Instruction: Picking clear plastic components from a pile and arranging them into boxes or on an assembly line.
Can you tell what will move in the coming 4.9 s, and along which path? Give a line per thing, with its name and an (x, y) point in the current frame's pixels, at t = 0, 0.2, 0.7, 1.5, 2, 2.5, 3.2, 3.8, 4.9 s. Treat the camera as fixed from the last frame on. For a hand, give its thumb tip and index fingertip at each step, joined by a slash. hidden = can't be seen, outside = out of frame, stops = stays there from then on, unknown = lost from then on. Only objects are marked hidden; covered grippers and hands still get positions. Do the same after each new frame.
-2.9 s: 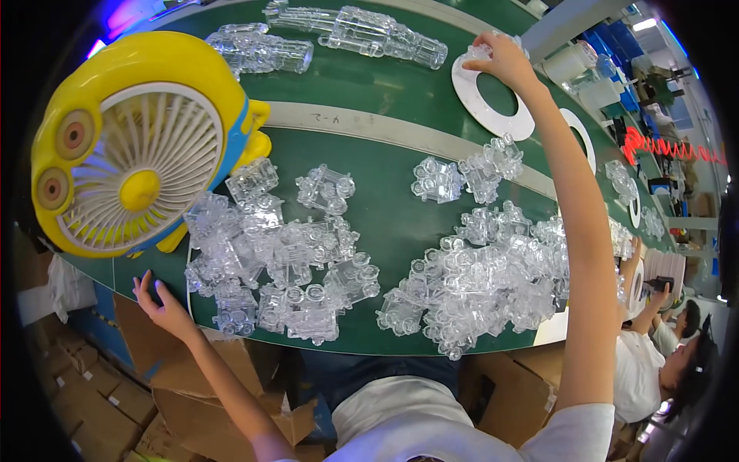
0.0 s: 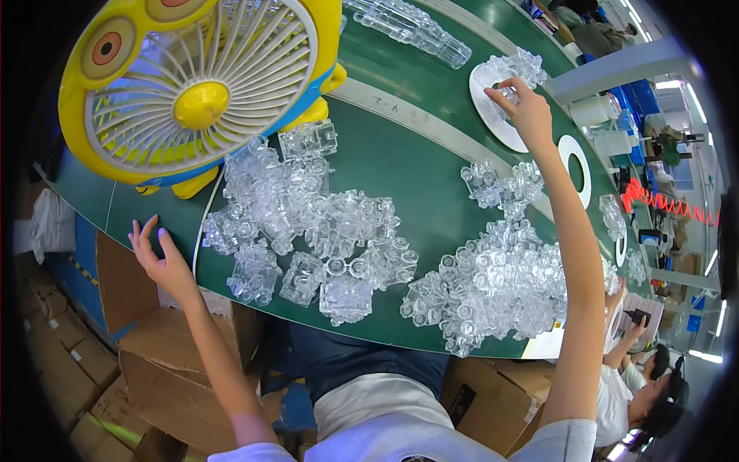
clear plastic block: (506, 96) (502, 92) (492, 86) (463, 83) (373, 50) stops
long clear plastic part: hidden hidden hidden hidden (614, 278) (614, 278) (592, 256) (592, 245) (579, 155)
left hand: (159, 231)/(154, 217) (158, 231)/(153, 217) (160, 231)/(153, 217) (163, 226)/(156, 213) (147, 220)/(142, 207) (141, 219)/(135, 207) (146, 219)/(140, 207) (147, 221)/(142, 208) (143, 234)/(139, 221)
right hand: (488, 91)/(506, 92) (483, 88)/(502, 88) (472, 84)/(494, 82) (502, 94)/(516, 94) (615, 306)/(620, 300) (608, 318)/(606, 311) (597, 270)/(601, 254) (586, 245)/(605, 231) (579, 164)/(591, 136)

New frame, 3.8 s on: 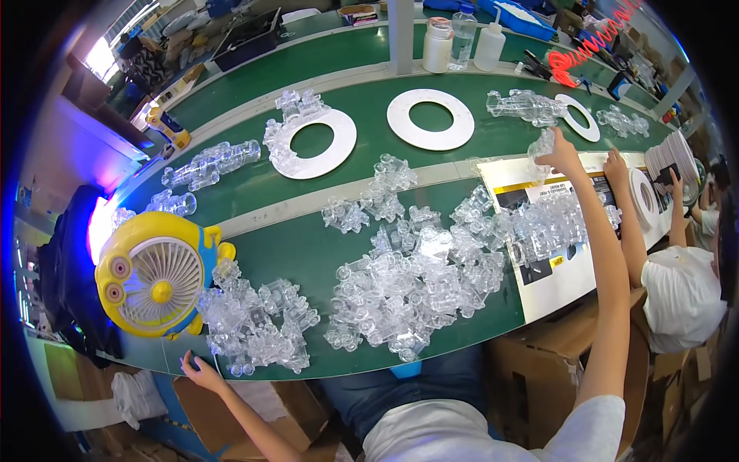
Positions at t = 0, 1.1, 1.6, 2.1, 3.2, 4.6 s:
long clear plastic part: (540, 155) (447, 96) (439, 95) (432, 97) (307, 130) (307, 130)
clear plastic block: (394, 173) (394, 173) (394, 173) (394, 173) (391, 167) (377, 87)
right hand: (535, 160)/(545, 129) (459, 104)/(448, 70) (451, 103)/(439, 70) (444, 106)/(440, 73) (412, 182)/(394, 157) (383, 89)/(382, 74)

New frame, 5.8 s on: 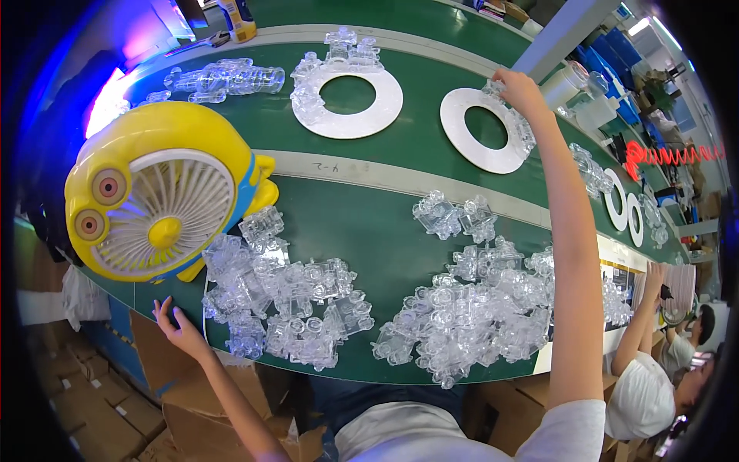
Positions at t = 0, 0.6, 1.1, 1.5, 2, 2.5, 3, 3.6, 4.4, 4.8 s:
clear plastic block: (494, 88) (468, 88) stops
clear plastic block: (261, 225) (261, 225) (286, 203) (294, 178) (328, 164) (339, 144) (436, 75) (424, 78) (414, 75) (408, 80)
right hand: (503, 93)/(496, 79) (341, 184)/(313, 166) (333, 212)/(309, 196) (304, 190)/(290, 162) (347, 171)/(320, 147) (350, 156)/(339, 133) (429, 82)/(435, 64) (419, 83)/(428, 64) (406, 84)/(418, 62) (404, 71)/(418, 61)

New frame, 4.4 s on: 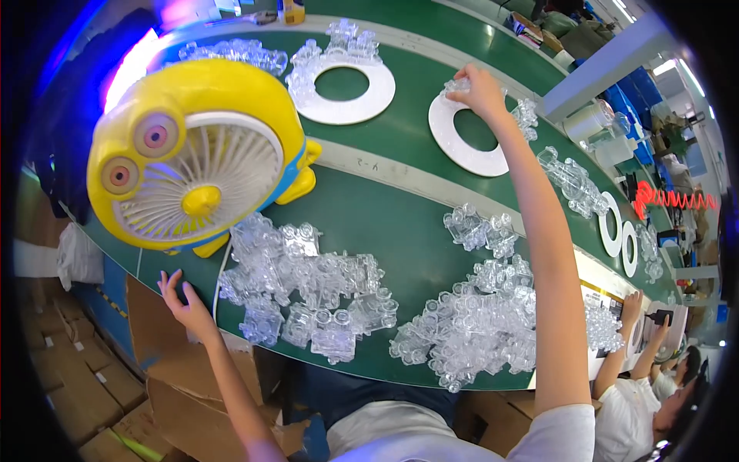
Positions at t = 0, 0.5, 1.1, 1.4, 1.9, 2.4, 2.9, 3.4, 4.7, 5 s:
clear plastic block: (457, 89) (453, 93) (579, 195) stops
clear plastic block: (465, 226) (465, 226) (465, 226) (465, 226) (465, 222) (501, 245) (516, 257) (516, 257) hidden hidden
clear plastic block: (498, 234) (498, 234) (498, 234) (498, 234) (510, 241) (525, 249) (545, 266) (545, 266) (545, 266) hidden
clear plastic block: hidden hidden hidden hidden hidden hidden (551, 372) (558, 254) (577, 286) (577, 286)
clear plastic block: hidden hidden hidden hidden hidden hidden hidden hidden (472, 290) (464, 233)
left hand: (184, 286)/(178, 274) (186, 284)/(180, 272) (168, 302)/(156, 293) (425, 398)/(422, 374) (460, 356)/(471, 328) (460, 347)/(472, 324) (451, 355)/(478, 332) (454, 359)/(481, 337) (452, 353)/(474, 329) (451, 353)/(475, 330)
right hand: (448, 96)/(462, 77) (449, 84)/(463, 76) (569, 335)/(581, 315) (564, 317)/(574, 293) (470, 238)/(452, 206) (514, 261)/(510, 230) (519, 364)/(528, 340) (548, 255)/(547, 220) (487, 311)/(483, 265) (479, 250)/(463, 221)

